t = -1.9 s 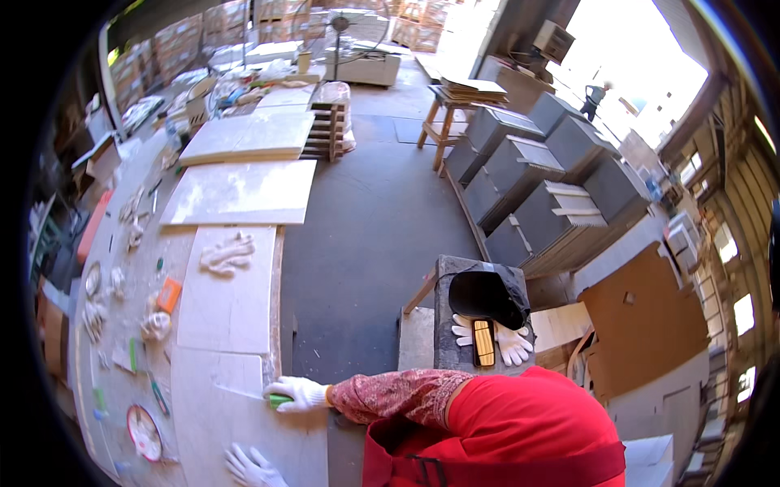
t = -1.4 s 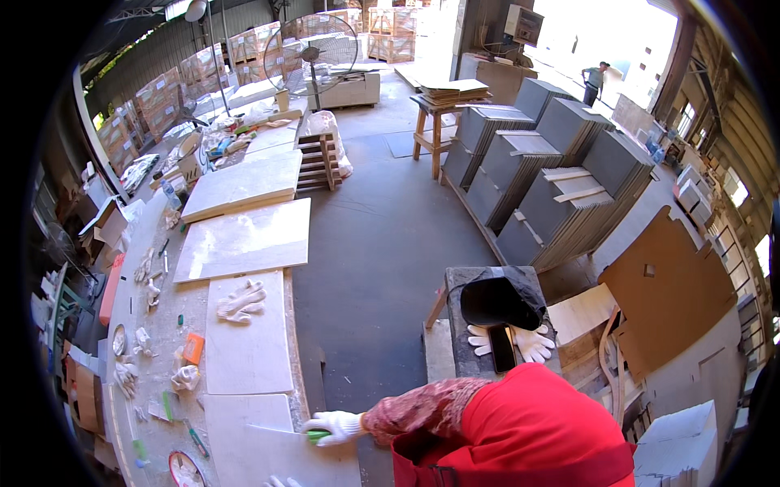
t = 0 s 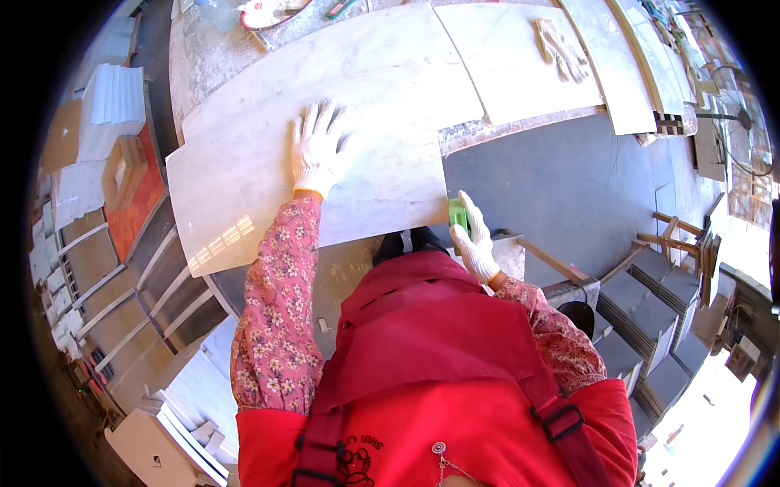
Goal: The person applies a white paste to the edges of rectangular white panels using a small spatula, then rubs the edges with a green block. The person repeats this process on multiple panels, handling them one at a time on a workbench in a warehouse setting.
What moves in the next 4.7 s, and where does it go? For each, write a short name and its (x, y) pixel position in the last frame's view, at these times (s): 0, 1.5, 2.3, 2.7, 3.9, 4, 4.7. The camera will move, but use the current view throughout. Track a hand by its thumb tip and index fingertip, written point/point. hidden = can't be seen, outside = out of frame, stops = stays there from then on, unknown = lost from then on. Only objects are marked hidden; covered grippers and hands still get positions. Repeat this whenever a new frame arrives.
white marble panel: (311, 173) (310, 172) (270, 183) (264, 170) hidden hidden (265, 169)
green sanding block: (458, 214) (475, 217) (453, 150) (498, 199) (420, 239) (399, 244) (457, 235)
right hand: (450, 214)/(458, 184) (468, 232)/(479, 194) (450, 158)/(460, 129) (507, 182)/(505, 171) (428, 233)/(447, 236) (407, 237)/(430, 240) (476, 219)/(475, 219)

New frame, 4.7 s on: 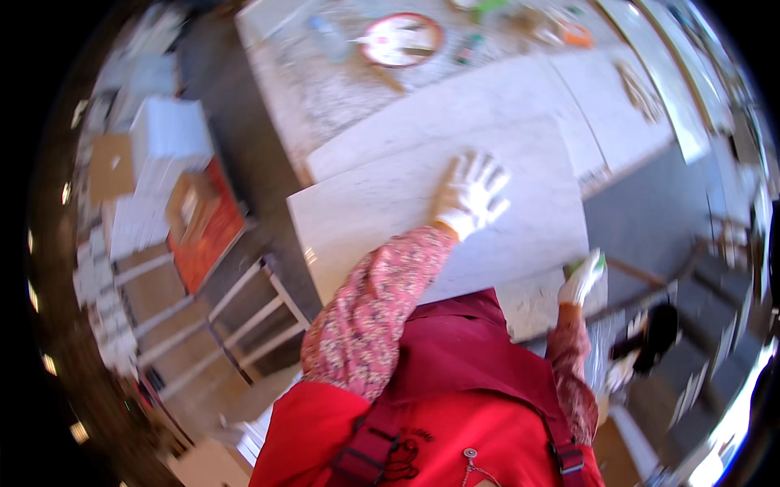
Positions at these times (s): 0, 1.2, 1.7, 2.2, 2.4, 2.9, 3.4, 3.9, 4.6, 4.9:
white marble panel: (451, 219) (403, 217) (405, 229) (415, 232) (432, 218) (449, 210) (479, 175) (489, 167) (461, 137) (458, 136)
green sanding block: (583, 265) (542, 233) (498, 217) (492, 71) (491, 45) stops
left hand: (504, 201)/(503, 169) (334, 242)/(309, 230) (318, 208)/(323, 210) (316, 216)/(311, 215) (318, 241)/(308, 241) (307, 217)/(313, 228) (367, 130)/(371, 148) (391, 106)/(392, 125) (403, 100)/(403, 111) (405, 97)/(405, 111)
right hand: (598, 250)/(592, 250) (547, 215)/(544, 211) (501, 198)/(500, 197) (500, 75)/(534, 72) (553, 155)/(588, 144) (586, 207)/(568, 217) (613, 235)/(597, 232) (623, 229)/(619, 235) (429, 53)/(431, 52) (440, 63)/(450, 63)

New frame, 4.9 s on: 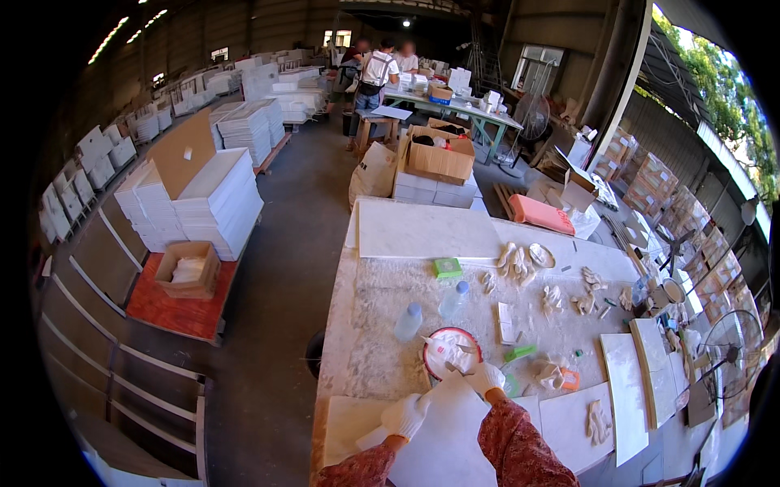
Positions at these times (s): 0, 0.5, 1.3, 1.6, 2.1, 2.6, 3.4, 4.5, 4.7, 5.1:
small metal spatula: (457, 370) (466, 361) (459, 368) (464, 365) (468, 374) (467, 372) (468, 360) stops
small white squeeze bottle with red label: (438, 346) (438, 346) (438, 346) (438, 346) (438, 346) (438, 346) (438, 346) (475, 388) stops
right hand: (464, 375)/(469, 375) (478, 365)/(476, 365) (470, 365)/(467, 365) (477, 366)/(474, 365) (483, 378)/(478, 375) (484, 377)/(481, 373) (476, 358)/(475, 357) (472, 387)/(475, 379) stops

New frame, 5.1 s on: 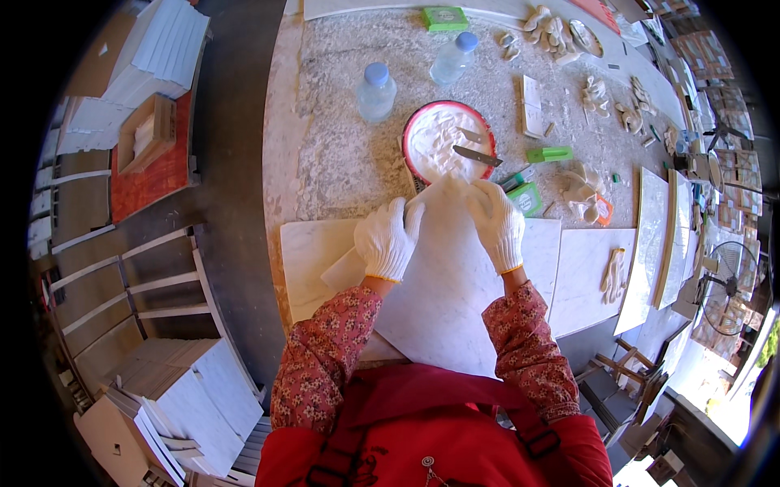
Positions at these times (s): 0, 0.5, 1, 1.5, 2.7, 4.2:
white marble panel: (444, 287) (443, 287) (443, 288) (443, 287) (451, 291) (414, 325)
small white squeeze bottle with red label: (477, 198) (479, 184) (477, 198) (478, 180) (433, 133) (433, 133)
left hand: (417, 205)/(402, 214) (418, 205)/(403, 215) (417, 205)/(402, 214) (418, 206)/(403, 215) (414, 197)/(396, 207) (412, 433)/(379, 436)
right hand: (471, 196)/(478, 184) (477, 184)/(481, 171) (472, 197)/(478, 184) (474, 181)/(480, 168) (539, 360)/(525, 349) (422, 336)/(417, 320)

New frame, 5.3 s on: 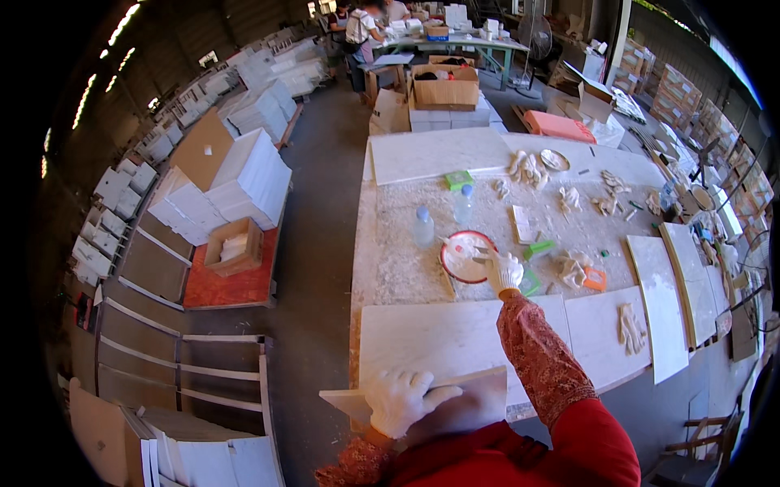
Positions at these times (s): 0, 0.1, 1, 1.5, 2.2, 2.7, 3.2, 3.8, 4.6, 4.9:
white marble panel: (445, 402) (444, 404) (443, 405) (443, 405) (451, 414) (454, 417) (455, 417) (454, 415) (441, 411) (430, 408)
small metal spatula: (483, 261) (483, 259) (475, 266) (488, 283) (530, 381) (527, 388) (529, 389) (526, 381) (502, 276) (478, 266)
left hand: (457, 387)/(421, 392) (459, 386)/(424, 390) (461, 396)/(420, 400) (462, 393)/(419, 396) (458, 404)/(420, 401) (458, 405)/(422, 400) (456, 405)/(423, 400) (459, 406)/(425, 398) (466, 408)/(419, 412) (467, 407)/(424, 411)
right hand: (491, 260)/(491, 253) (494, 260)/(496, 258) (482, 264)/(482, 266) (501, 281)/(498, 288) (548, 374)/(543, 371) (546, 385)/(542, 378) (550, 383)/(544, 379) (547, 372)/(540, 370) (505, 274)/(506, 272) (486, 267)/(489, 269)

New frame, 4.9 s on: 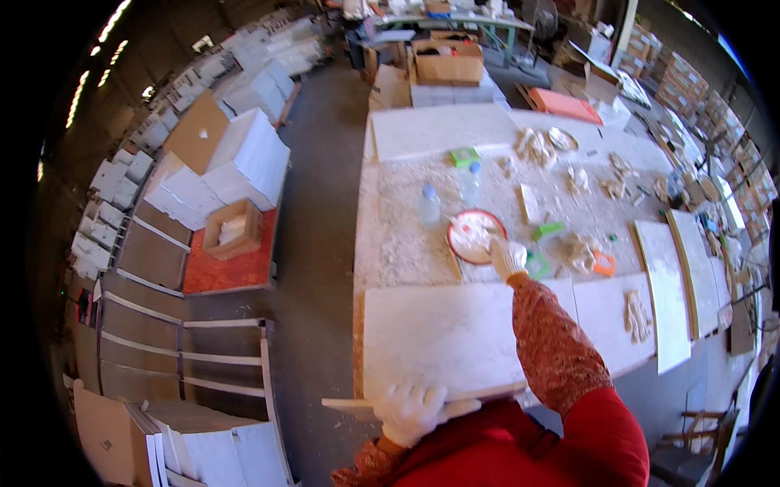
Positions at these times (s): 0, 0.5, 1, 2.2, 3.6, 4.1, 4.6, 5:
white marble panel: (439, 402) (435, 393) (436, 401) (460, 410) (452, 407) (443, 390) (405, 381) (428, 385)
small metal spatula: (483, 247) hidden hidden (494, 259) stops
small white squeeze bottle with red label: (466, 224) (481, 239) (502, 259) (558, 405) (521, 288) (474, 226) (449, 254) (449, 254)
left hand: (476, 400)/(432, 405) (473, 393)/(437, 392) (470, 388)/(431, 396) (472, 396)/(430, 397) (477, 397)/(431, 401) (470, 379)/(441, 379) (468, 373)/(457, 355) (468, 367)/(443, 361)
right hand: (491, 249)/(494, 250) (464, 230)/(475, 224) (502, 264)/(501, 253) (569, 382)/(563, 368) (521, 286)/(515, 280) (464, 225)/(468, 226) (474, 329)/(462, 329) (480, 333)/(476, 327)

